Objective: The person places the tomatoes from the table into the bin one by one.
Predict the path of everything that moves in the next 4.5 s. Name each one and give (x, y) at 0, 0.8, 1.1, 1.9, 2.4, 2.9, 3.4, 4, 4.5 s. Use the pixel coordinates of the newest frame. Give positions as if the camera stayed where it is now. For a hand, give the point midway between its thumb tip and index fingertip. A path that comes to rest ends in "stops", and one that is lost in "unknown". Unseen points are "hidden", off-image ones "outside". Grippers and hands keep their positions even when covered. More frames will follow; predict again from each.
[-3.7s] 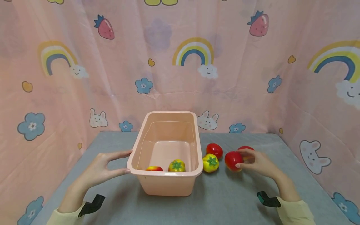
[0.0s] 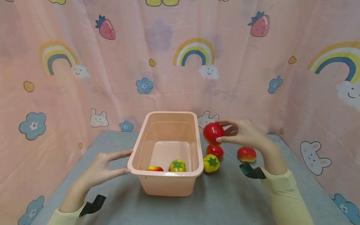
red toy tomato: (214, 134) (204, 130) (200, 129) (189, 126) (179, 154) stops
right hand: (221, 132) (211, 128) (207, 127) (196, 124) (197, 124) (204, 128) (211, 133) (215, 141) (217, 145)

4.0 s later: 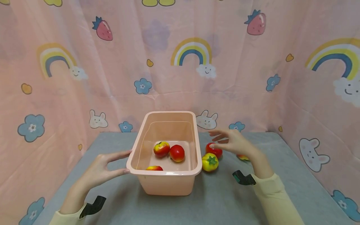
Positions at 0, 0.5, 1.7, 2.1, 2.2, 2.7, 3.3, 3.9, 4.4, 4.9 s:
right hand: (213, 140) (215, 144) (218, 156) (218, 158) (218, 159) (215, 161) (213, 161) (212, 161) (213, 162) (216, 159)

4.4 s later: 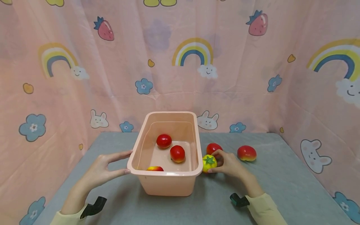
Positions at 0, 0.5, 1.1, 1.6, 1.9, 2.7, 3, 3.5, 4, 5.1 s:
red toy tomato with yellow top and green stem: (209, 164) (211, 161) (213, 159) (214, 157) (215, 155) (217, 148) (218, 146) (216, 141) (210, 137) (195, 131)
right hand: (214, 163) (217, 160) (219, 158) (221, 155) (222, 154) (225, 148) (225, 144) (222, 140) (217, 136) (203, 131)

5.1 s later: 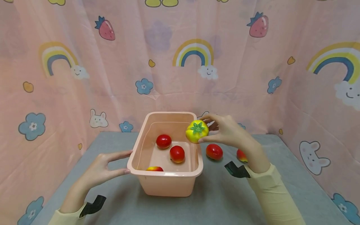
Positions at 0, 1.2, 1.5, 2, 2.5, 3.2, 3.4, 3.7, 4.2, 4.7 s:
red toy tomato with yellow top and green stem: (197, 131) (173, 165) stops
right hand: (203, 131) (200, 130) (206, 130) (216, 132) (226, 134) (238, 139) (243, 141) (248, 143) (251, 144) (251, 147)

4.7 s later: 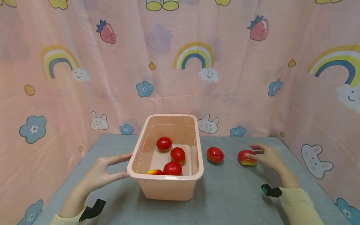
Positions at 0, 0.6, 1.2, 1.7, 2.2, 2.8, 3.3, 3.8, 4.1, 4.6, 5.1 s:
red toy tomato with yellow patch: (247, 157) (247, 158) (246, 158) (246, 156) (245, 154) (245, 152) (243, 151) (241, 149) (240, 149) (237, 146) (230, 141)
right hand: (252, 150) (250, 153) (250, 153) (250, 152) (249, 150) (249, 148) (247, 147) (245, 146) (244, 145) (240, 143) (233, 139)

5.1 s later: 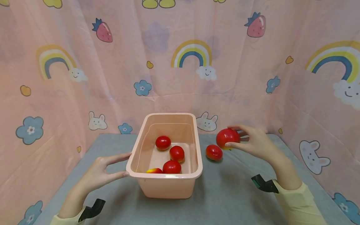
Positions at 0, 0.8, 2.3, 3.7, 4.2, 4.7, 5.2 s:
red toy tomato with yellow patch: (228, 139) (215, 135) hidden hidden hidden hidden hidden
right hand: (231, 137) (218, 132) (196, 129) (216, 135) (218, 139) (220, 144) (220, 147)

